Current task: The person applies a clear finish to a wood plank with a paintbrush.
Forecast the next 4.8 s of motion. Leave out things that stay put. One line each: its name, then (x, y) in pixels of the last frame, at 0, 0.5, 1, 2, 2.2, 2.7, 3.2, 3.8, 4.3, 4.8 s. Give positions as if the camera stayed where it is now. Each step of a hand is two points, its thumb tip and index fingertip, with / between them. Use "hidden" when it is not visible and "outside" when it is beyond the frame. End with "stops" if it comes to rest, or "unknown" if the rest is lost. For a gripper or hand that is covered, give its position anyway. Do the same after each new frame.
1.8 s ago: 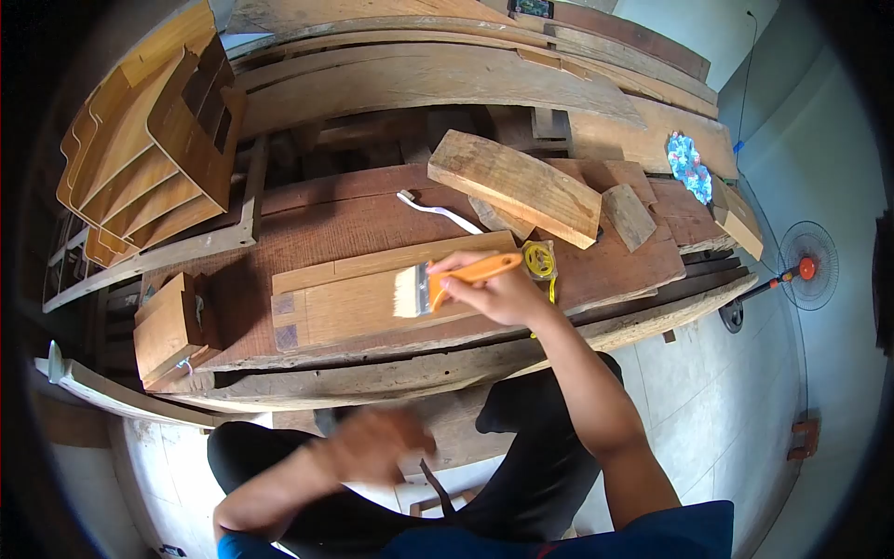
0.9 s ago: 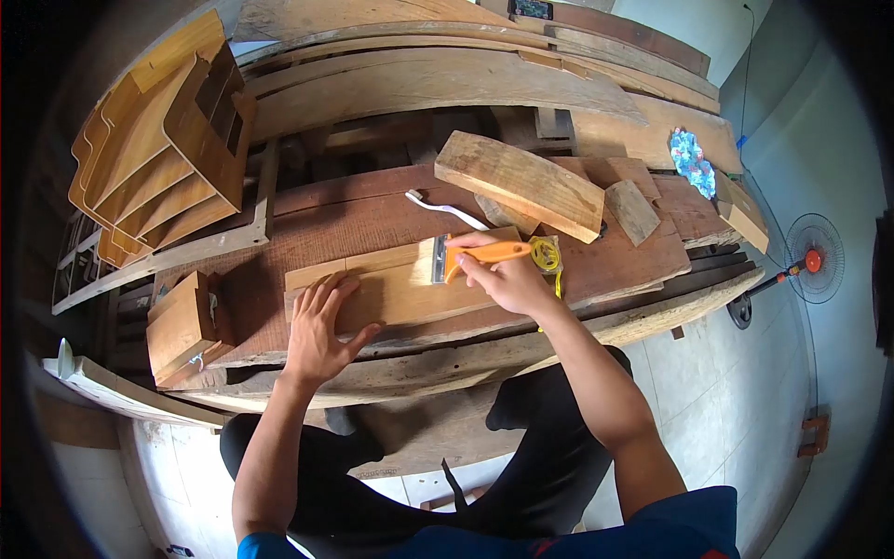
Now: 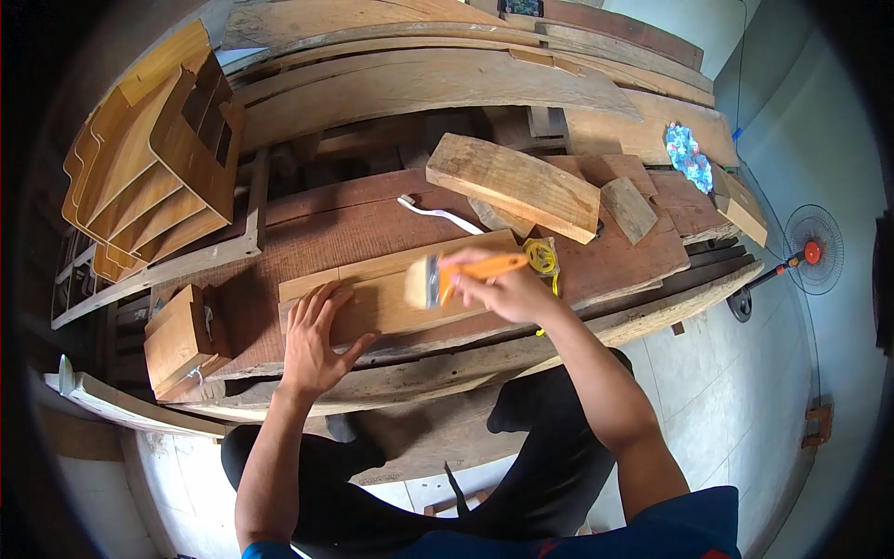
orange-handled paintbrush: (455, 275) (479, 252) (487, 266) (473, 284) (484, 248) (495, 259) (487, 267) (463, 292) (479, 253) (464, 301)
long light-brown wood plank: (400, 289) (399, 291) (397, 292) (396, 291) (397, 292) (396, 292) (396, 292) (382, 277) (376, 283) (377, 284)
left hand: (369, 337)/(347, 289) (368, 339)/(345, 292) (369, 338)/(346, 292) (370, 337)/(347, 290) (367, 338)/(346, 291) (369, 338)/(345, 292) (369, 337)/(342, 294) (340, 329)/(311, 265) (343, 339)/(318, 283) (346, 344)/(322, 289)
right hand: (453, 281)/(441, 275) (475, 251)/(466, 252) (478, 254)/(468, 255) (470, 273)/(461, 276) (477, 253)/(469, 259) (483, 256)/(475, 257) (482, 261)/(472, 260) (462, 298)/(445, 282) (470, 268)/(455, 252) (460, 312)/(447, 301)

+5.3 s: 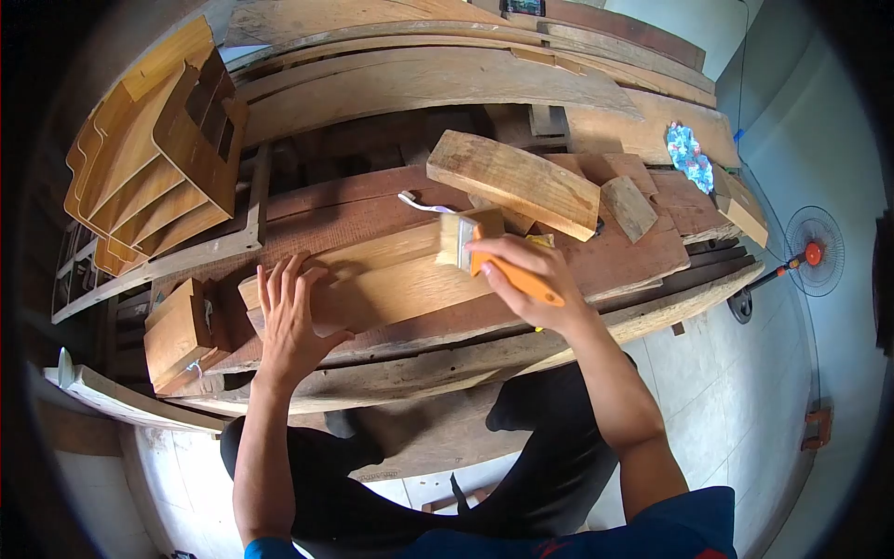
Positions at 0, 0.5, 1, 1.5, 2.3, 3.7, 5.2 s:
orange-handled paintbrush: (492, 259) (477, 301) (483, 278) (501, 259) (481, 296) (495, 274) (511, 276)
right hand: (484, 275)/(466, 262) (474, 302)/(458, 295) (472, 289)/(465, 282) (482, 270)/(474, 256) (471, 302)/(463, 283) (483, 288)/(471, 265) (505, 281)/(492, 263)

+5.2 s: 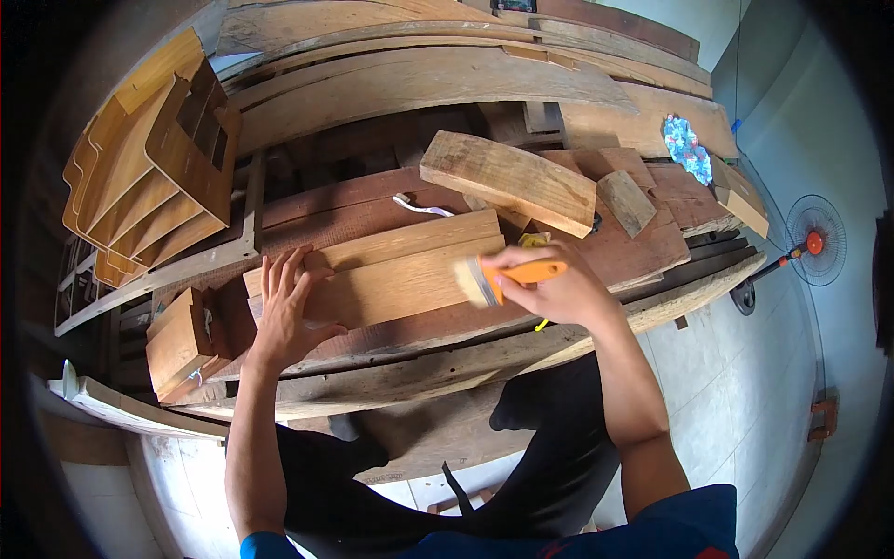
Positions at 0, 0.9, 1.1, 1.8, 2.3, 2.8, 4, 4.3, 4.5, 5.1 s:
orange-handled paintbrush: (506, 277) (512, 275) (527, 252) (532, 250) (510, 283) (519, 245) (498, 306) (493, 293) (507, 264) (466, 304)
right hand: (500, 281)/(487, 263) (502, 274)/(494, 261) (515, 255)/(514, 245) (522, 245)/(524, 241) (497, 281)/(502, 279) (501, 255)/(505, 255) (481, 305)/(488, 304) (481, 300)/(484, 296) (493, 263)/(497, 260) (456, 311)/(459, 296)

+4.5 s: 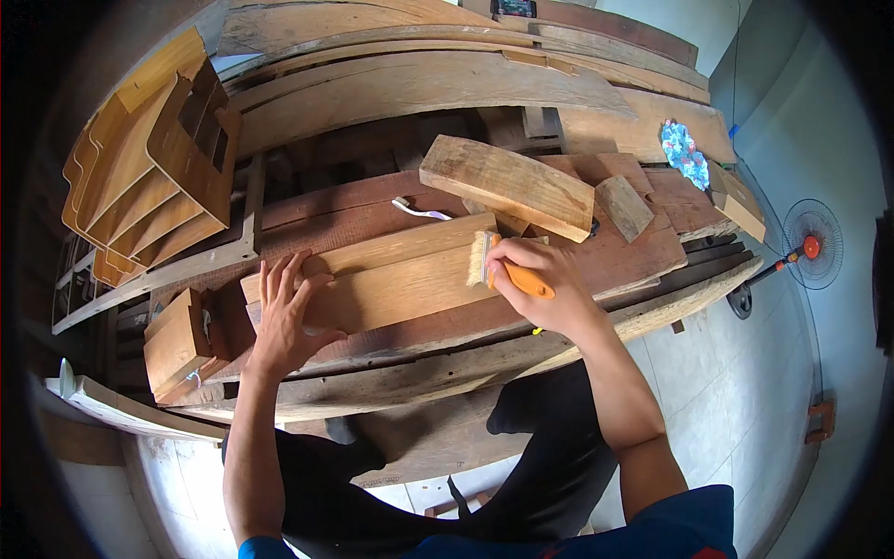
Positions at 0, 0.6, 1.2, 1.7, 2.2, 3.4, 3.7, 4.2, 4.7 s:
orange-handled paintbrush: (506, 268) (465, 307) (426, 323) (420, 296) (401, 323) (445, 291) (446, 278) (443, 273) (432, 275)
left hand: (339, 338)/(326, 278) (338, 340)/(326, 278) (338, 337)/(327, 279) (339, 339)/(327, 279) (339, 341)/(326, 281) (339, 333)/(326, 271) (338, 327)/(327, 267) (341, 333)/(326, 275) (285, 300)/(270, 290)
right hand: (492, 266)/(496, 264) (455, 314)/(458, 300) (427, 331)/(419, 310) (411, 316)/(406, 296) (396, 338)/(386, 312) (438, 302)/(434, 289) (446, 279)/(440, 274) (445, 282)/(435, 274) (430, 285)/(421, 274)

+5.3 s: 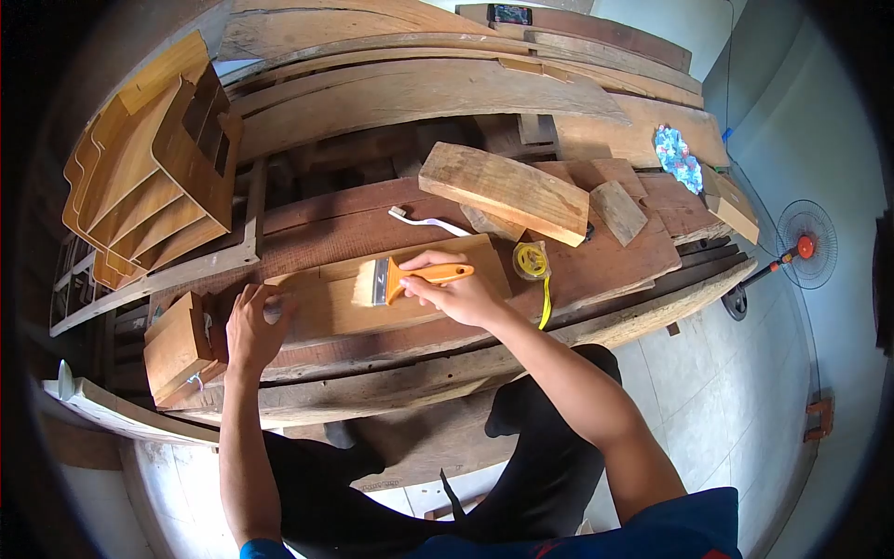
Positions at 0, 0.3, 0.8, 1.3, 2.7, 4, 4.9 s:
orange-handled paintbrush: (405, 279) (387, 288) (349, 303) (303, 302) (444, 308) (488, 289) (501, 278)
left hand: (288, 304)/(274, 295) (268, 302)/(264, 294) (254, 306)/(257, 294) (259, 311)/(261, 298) (339, 340)/(320, 286) (362, 333)/(342, 278) (360, 333)/(340, 278)
right hand: (404, 283)/(399, 275) (385, 289)/(383, 286) (344, 304)/(343, 301) (309, 306)/(306, 295) (450, 315)/(447, 305) (488, 273)/(488, 281) (501, 262)/(506, 271)

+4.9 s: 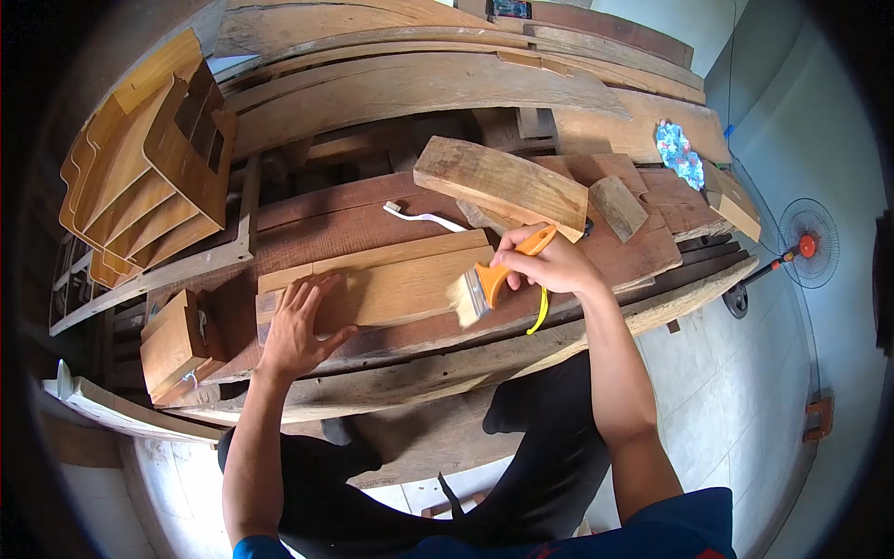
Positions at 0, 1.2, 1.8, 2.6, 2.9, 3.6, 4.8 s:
orange-handled paintbrush: (496, 275) (499, 279) (486, 281) (452, 291) (468, 279) (465, 258) (443, 285)
right hand: (496, 258)/(502, 268) (501, 254)/(505, 264) (487, 260)/(493, 269) (458, 277)/(460, 283) (470, 269)/(477, 278) (465, 257)/(464, 256) (447, 284)/(444, 277)

